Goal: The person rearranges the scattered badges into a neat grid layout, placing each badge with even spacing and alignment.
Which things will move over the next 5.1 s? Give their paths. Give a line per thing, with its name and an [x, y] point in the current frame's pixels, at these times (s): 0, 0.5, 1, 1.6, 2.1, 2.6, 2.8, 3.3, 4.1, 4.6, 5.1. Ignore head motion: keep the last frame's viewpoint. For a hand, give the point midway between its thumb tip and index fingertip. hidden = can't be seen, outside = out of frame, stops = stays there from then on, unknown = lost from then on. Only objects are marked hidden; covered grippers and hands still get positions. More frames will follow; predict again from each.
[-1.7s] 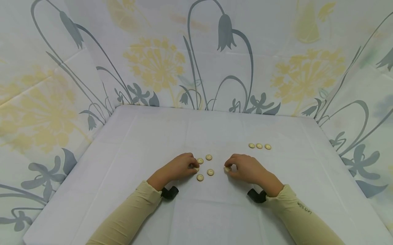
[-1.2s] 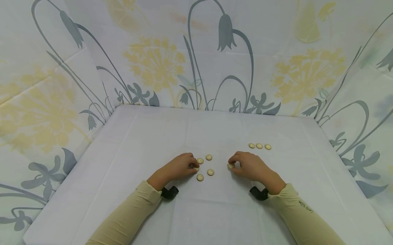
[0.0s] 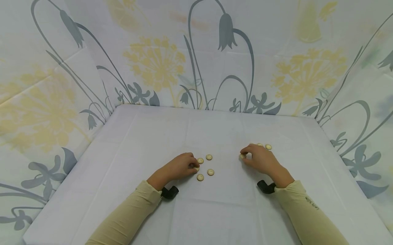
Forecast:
round gold badge: [243, 157] [248, 154] [251, 153] [253, 152] [253, 152] [253, 152] [253, 152] hidden hidden hidden [254, 152]
right hand: [243, 156] [248, 153] [252, 152] [254, 152] [254, 152] [254, 153] [254, 152] [250, 153] [237, 157] [231, 160] [227, 162]

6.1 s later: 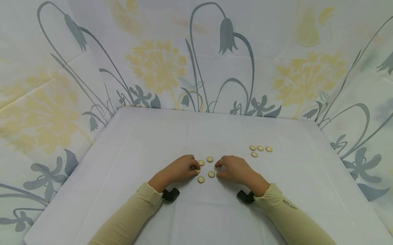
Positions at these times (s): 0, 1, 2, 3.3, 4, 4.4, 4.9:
round gold badge: [211, 174] [210, 174] [214, 172] [227, 165] [234, 161] [240, 159] [249, 156]
right hand: [218, 171] [212, 175] [215, 172] [227, 164] [234, 161] [240, 159] [248, 155]

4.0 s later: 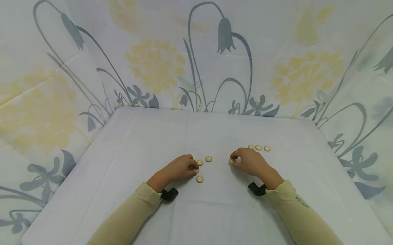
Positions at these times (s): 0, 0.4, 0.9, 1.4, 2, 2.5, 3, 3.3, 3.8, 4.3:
round gold badge: [232, 161] [239, 158] [247, 155] [252, 153] [257, 152] [260, 153] [259, 154] [259, 154] hidden hidden
right hand: [233, 161] [239, 158] [246, 155] [251, 153] [257, 152] [260, 152] [260, 153] [260, 153] [259, 152] [253, 152]

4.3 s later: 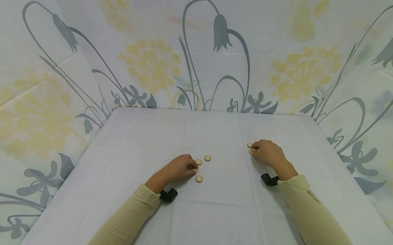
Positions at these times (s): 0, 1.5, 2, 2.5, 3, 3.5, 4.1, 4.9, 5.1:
round gold badge: [208, 158] [208, 158] [208, 158] [208, 158] [208, 158] [207, 158] [210, 158] [219, 157] [223, 155]
right hand: [252, 150] [229, 153] [221, 156] [215, 158] [209, 159] [207, 159] [211, 159] [219, 156] [223, 155]

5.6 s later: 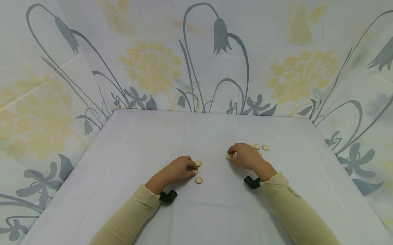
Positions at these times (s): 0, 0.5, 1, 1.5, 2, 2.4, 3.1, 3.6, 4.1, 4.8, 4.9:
round gold badge: [230, 157] [236, 155] [241, 154] [247, 153] [256, 153] [260, 151] [266, 152] [267, 154] [266, 154] hidden hidden
right hand: [230, 156] [237, 155] [241, 154] [248, 153] [254, 152] [260, 151] [266, 152] [266, 154] [266, 153] [257, 150] [255, 149]

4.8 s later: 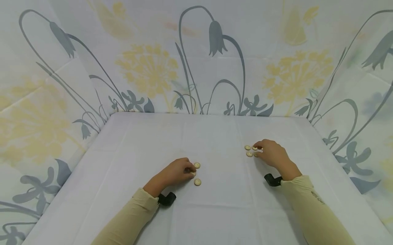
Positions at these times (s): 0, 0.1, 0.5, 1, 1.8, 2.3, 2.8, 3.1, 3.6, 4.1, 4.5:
right hand: [255, 150] [253, 150] [246, 149] [234, 151] [217, 156] [208, 159] [203, 162] [200, 163] [198, 165] [199, 166] [204, 164]

